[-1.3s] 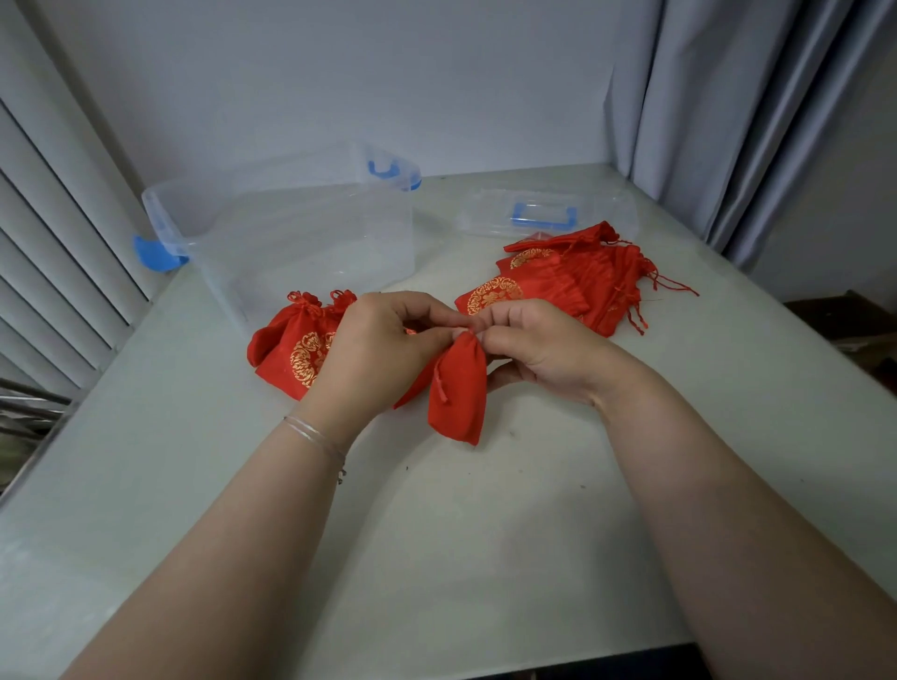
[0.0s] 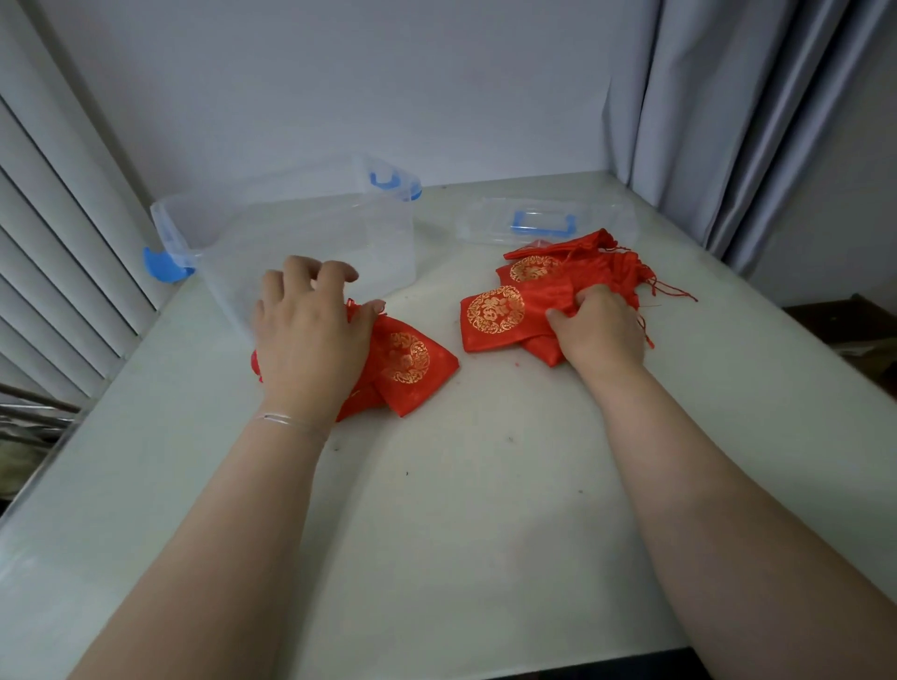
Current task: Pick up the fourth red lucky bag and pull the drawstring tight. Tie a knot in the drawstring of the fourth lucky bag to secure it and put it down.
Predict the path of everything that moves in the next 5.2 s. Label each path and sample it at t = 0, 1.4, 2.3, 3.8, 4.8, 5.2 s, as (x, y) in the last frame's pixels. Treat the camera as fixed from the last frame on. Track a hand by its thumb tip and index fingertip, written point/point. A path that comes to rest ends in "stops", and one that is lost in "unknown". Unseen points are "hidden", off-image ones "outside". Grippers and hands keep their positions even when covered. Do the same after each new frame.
red drawstring lucky bag with gold emblem: (516, 314) (438, 389) (471, 405) (481, 372) (466, 405) (464, 407)
left hand: (372, 301)/(346, 281) (361, 284)/(376, 285) (428, 282)/(436, 290) (431, 319)/(447, 305) (451, 335)/(455, 322) (444, 319)/(454, 313)
right hand: (551, 307)/(580, 303) (493, 282)/(496, 338) (469, 317)/(464, 286) (482, 309)/(469, 338) (470, 345)/(462, 336) (467, 319)/(459, 325)

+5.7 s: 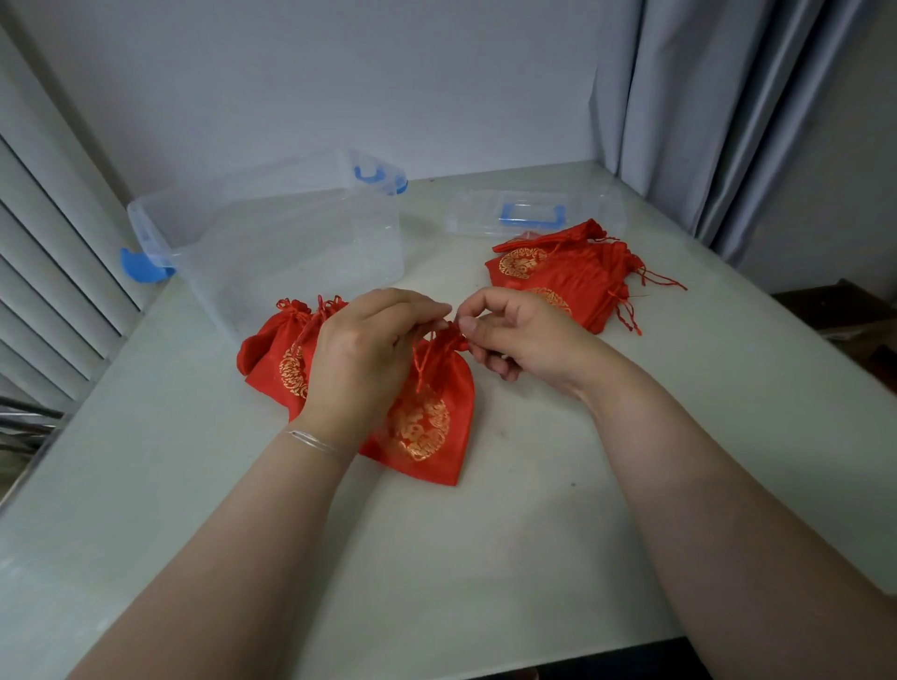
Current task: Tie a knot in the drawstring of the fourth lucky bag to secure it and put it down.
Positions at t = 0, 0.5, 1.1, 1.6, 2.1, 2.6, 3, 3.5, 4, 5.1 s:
red drawstring lucky bag with gold emblem: (425, 412) (421, 402) (423, 420) (435, 426) (440, 421) (459, 409) (449, 414) (423, 402) (422, 407) (452, 406)
left hand: (421, 313)/(436, 304) (402, 294)/(408, 303) (439, 326)/(426, 317) (443, 355)/(455, 354) (456, 338)/(453, 342) (436, 339)/(434, 333) (450, 340)/(442, 325) (438, 331)/(448, 329) (449, 329)/(457, 322) (451, 329)/(440, 312)
right hand: (456, 321)/(458, 329) (462, 337)/(462, 349) (456, 329)/(460, 345) (446, 334)/(451, 339) (460, 324)/(446, 321) (449, 337)/(461, 352) (452, 319)/(450, 343) (450, 316)/(455, 335) (462, 332)/(449, 330) (469, 306)/(464, 304)

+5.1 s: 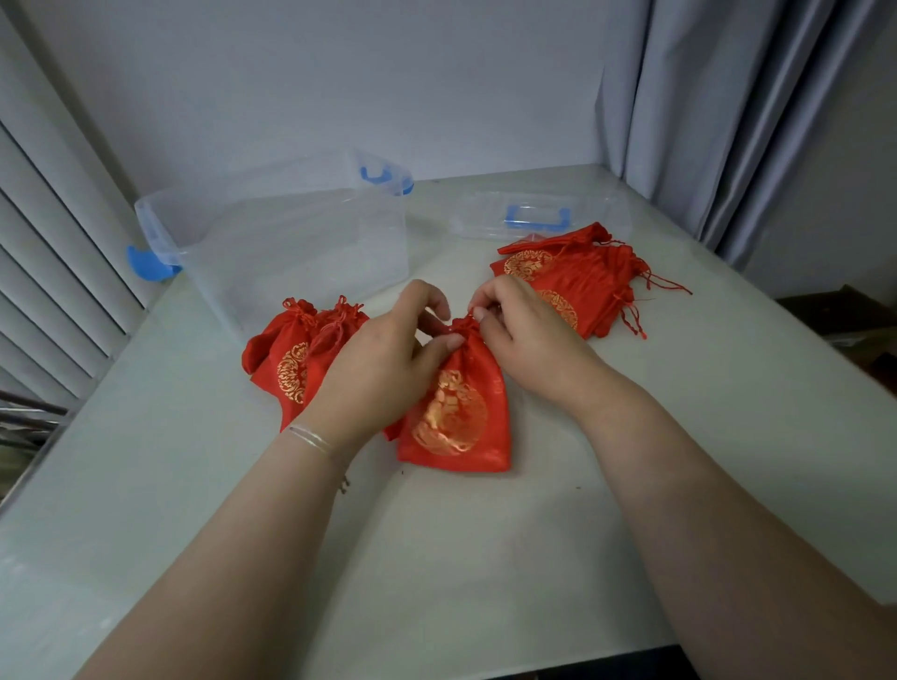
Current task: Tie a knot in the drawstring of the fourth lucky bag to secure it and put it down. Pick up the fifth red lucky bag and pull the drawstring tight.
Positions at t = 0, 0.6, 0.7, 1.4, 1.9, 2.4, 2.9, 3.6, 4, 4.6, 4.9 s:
red drawstring lucky bag with gold emblem: (457, 407) (393, 329) (407, 316) stops
red drawstring lucky bag with gold emblem: (572, 297) (548, 312) (548, 313) (486, 312) (455, 380) (438, 365) (463, 353) (470, 392) (462, 422) (461, 428) (462, 435)
left hand: (457, 330)/(446, 313) (353, 278)/(329, 287) (358, 278)/(335, 280) (437, 268)/(444, 319) (420, 288)/(434, 296) (353, 267)/(379, 258) (327, 287)/(354, 282) (418, 272)/(439, 263) (462, 363)/(458, 305) (451, 359)/(466, 336) (483, 375)/(465, 354)
right hand: (475, 307)/(470, 306) (554, 304)/(595, 273) (560, 309)/(598, 279) (476, 287)/(487, 253) (428, 344)/(434, 301) (480, 293)/(494, 327) (583, 257)/(569, 264) (437, 318)/(440, 331) (463, 303)/(445, 321) (472, 285)/(453, 306) (486, 280)/(466, 296)

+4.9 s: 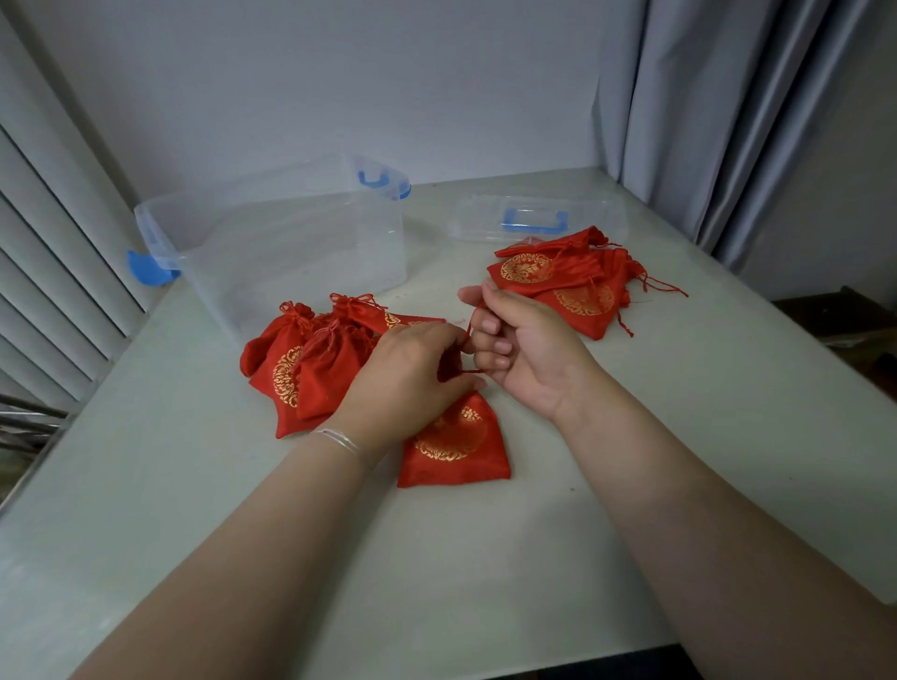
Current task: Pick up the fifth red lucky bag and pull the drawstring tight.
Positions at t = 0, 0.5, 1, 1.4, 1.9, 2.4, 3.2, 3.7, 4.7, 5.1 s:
red drawstring lucky bag with gold emblem: (455, 437) (443, 415) (467, 407) (473, 417) (440, 415) (442, 417) (436, 417) (441, 426) (442, 408) (445, 420)
left hand: (479, 378)/(461, 357) (428, 330)/(441, 318) (438, 340)/(434, 318) (444, 342)/(451, 322) (441, 327)/(440, 319) (440, 328)/(453, 322) (440, 323)/(421, 331) (452, 362)/(456, 349) (440, 339)/(438, 326) (451, 347)/(449, 330)
right hand: (481, 284)/(461, 299) (475, 293)/(458, 310) (470, 292)/(459, 308) (457, 337)/(453, 335) (452, 320)/(439, 314) (464, 330)/(466, 336) (456, 314)/(459, 332) (436, 328)/(440, 332) (447, 341)/(461, 359) (455, 329)/(447, 341)

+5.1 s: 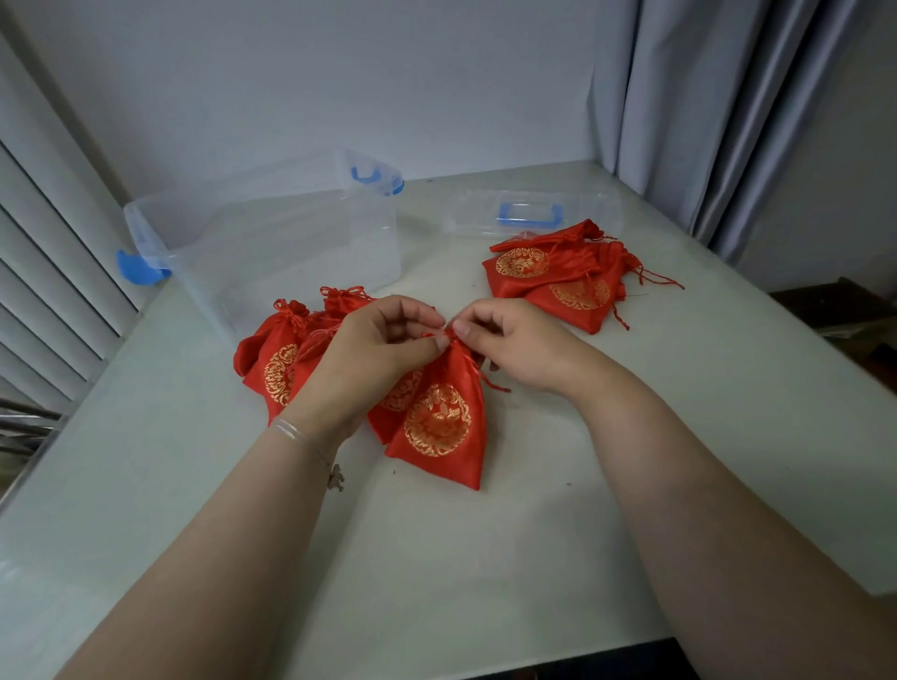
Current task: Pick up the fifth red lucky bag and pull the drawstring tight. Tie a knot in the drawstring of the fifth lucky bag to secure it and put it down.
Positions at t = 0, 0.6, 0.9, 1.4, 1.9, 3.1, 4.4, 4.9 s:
red drawstring lucky bag with gold emblem: (440, 416) (423, 411) (432, 417) (430, 413) (433, 408) (397, 307) stops
red drawstring lucky bag with gold emblem: (538, 262) (538, 262) (538, 262) (538, 262) (538, 262) (510, 278) (436, 388) (441, 380)
left hand: (445, 343)/(443, 326) (428, 336)/(440, 325) (437, 328)/(447, 318) (440, 327)/(444, 321) (437, 329)/(437, 328) (439, 310)/(444, 304) (381, 296)/(410, 300) (347, 292)/(367, 328)
right hand: (450, 325)/(441, 337) (442, 312)/(455, 343) (450, 326)/(439, 326) (459, 329)/(455, 331) (465, 328)/(462, 326) (519, 283)/(514, 281) (462, 318)/(461, 330) (523, 302)/(532, 317)

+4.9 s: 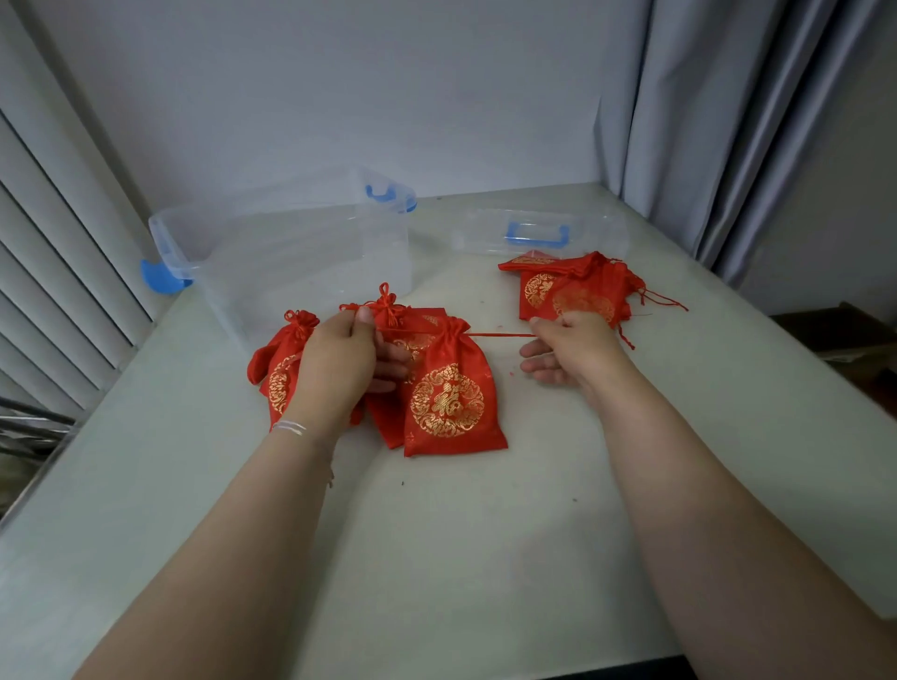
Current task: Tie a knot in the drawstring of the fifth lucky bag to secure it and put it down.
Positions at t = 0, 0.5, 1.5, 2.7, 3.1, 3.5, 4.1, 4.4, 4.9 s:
red drawstring lucky bag with gold emblem: (451, 394) (465, 385) (457, 421) (468, 423) (470, 424) (489, 445) (482, 437) stops
left hand: (361, 306)/(380, 341) (384, 308)/(404, 339) (448, 365)/(442, 345) (449, 352)/(455, 351) (446, 361)/(447, 350) (447, 367)/(466, 355) (454, 345)/(462, 346) (452, 355)/(461, 356) (450, 340)/(432, 329)
right hand: (531, 320)/(540, 335) (512, 271)/(516, 302) (457, 306)/(458, 318) (466, 344)/(467, 363) (461, 371)/(476, 385) (473, 346)/(458, 347) (466, 342)/(461, 356) (480, 339)/(480, 350) (472, 336)/(473, 349)

